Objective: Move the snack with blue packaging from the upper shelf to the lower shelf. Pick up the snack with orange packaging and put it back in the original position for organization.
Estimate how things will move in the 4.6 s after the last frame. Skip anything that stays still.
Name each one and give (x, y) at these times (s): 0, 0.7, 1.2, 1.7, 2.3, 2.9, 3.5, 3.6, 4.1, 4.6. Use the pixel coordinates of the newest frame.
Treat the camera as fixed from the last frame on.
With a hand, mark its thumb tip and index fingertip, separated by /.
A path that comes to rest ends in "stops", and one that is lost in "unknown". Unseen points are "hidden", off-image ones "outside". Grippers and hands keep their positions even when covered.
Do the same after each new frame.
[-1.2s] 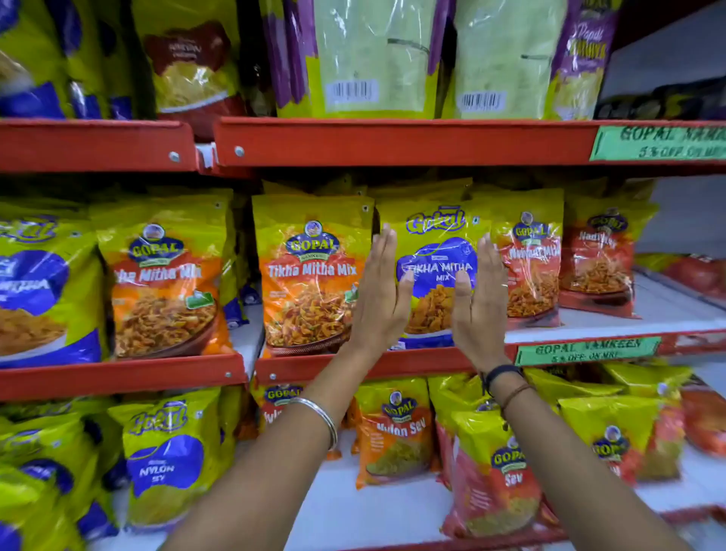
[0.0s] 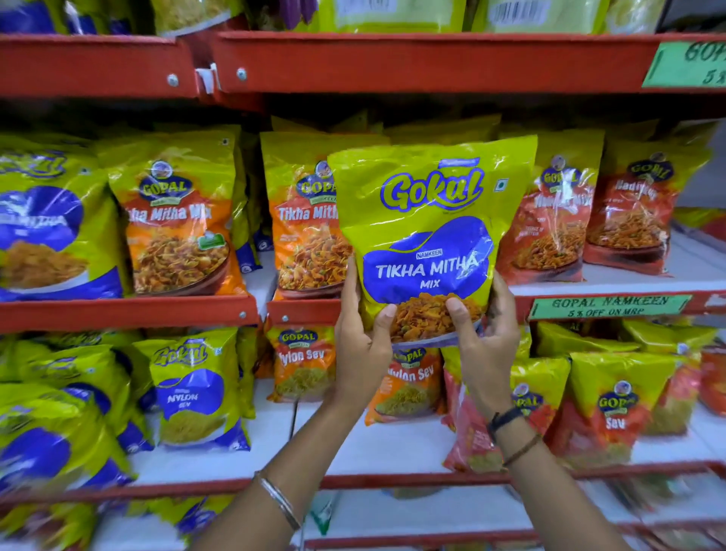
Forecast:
yellow and blue Gokul Tikha Mitha Mix packet: (429, 248) (336, 399) (332, 398) (335, 403) stops
yellow and orange Gopal Tikha Mitha Mix packet: (176, 216) (176, 216) (176, 216) (176, 216) (169, 214) (204, 304) (291, 270) (330, 247) (457, 212) (448, 218)
left hand: (390, 302)/(355, 257) (305, 422)/(295, 397) (281, 403)/(279, 383) (144, 245)/(126, 236) (138, 262)/(124, 235) (179, 347)/(170, 327) (261, 319)/(243, 295) (300, 296)/(280, 269) (437, 252)/(406, 228) (421, 208)/(406, 203)
right hand: (452, 298)/(480, 268) (345, 428)/(364, 408) (345, 406)/(355, 389) (210, 253)/(233, 233) (186, 267)/(205, 233) (218, 349)/(244, 325) (309, 321)/(323, 296) (352, 299)/(361, 273) (476, 248)/(483, 222) (493, 212)/(490, 214)

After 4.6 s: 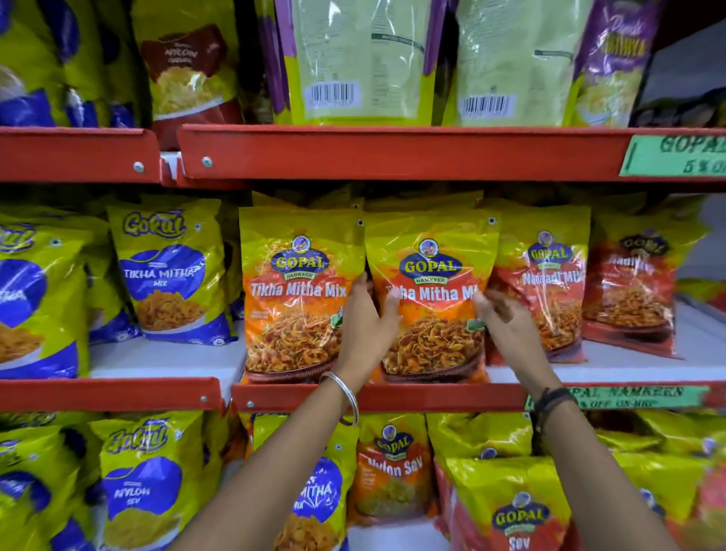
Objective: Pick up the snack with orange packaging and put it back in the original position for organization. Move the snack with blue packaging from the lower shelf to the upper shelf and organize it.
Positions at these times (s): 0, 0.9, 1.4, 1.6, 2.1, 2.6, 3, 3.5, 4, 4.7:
yellow and blue Gokul Tikha Mitha Mix packet: (314, 486) (314, 486) (314, 486) (310, 491) (290, 521) (206, 409) (148, 398) (144, 286) (165, 294) (162, 294)
left hand: (398, 287)/(385, 280) (347, 279)/(338, 262) (266, 488)/(260, 471) (288, 527)/(264, 493) outside/(250, 531) (144, 496)/(146, 452) (62, 476)/(84, 430) (101, 338)/(94, 306) (101, 270)/(114, 263) (86, 247)/(86, 243)
right hand: (475, 293)/(476, 290) (482, 275)/(487, 269) (338, 494)/(350, 485) (312, 518)/(336, 494) outside/(311, 516) (188, 468)/(199, 466) (128, 445)/(163, 464) (139, 325)/(156, 308) (190, 262)/(214, 272) (218, 235)/(219, 256)

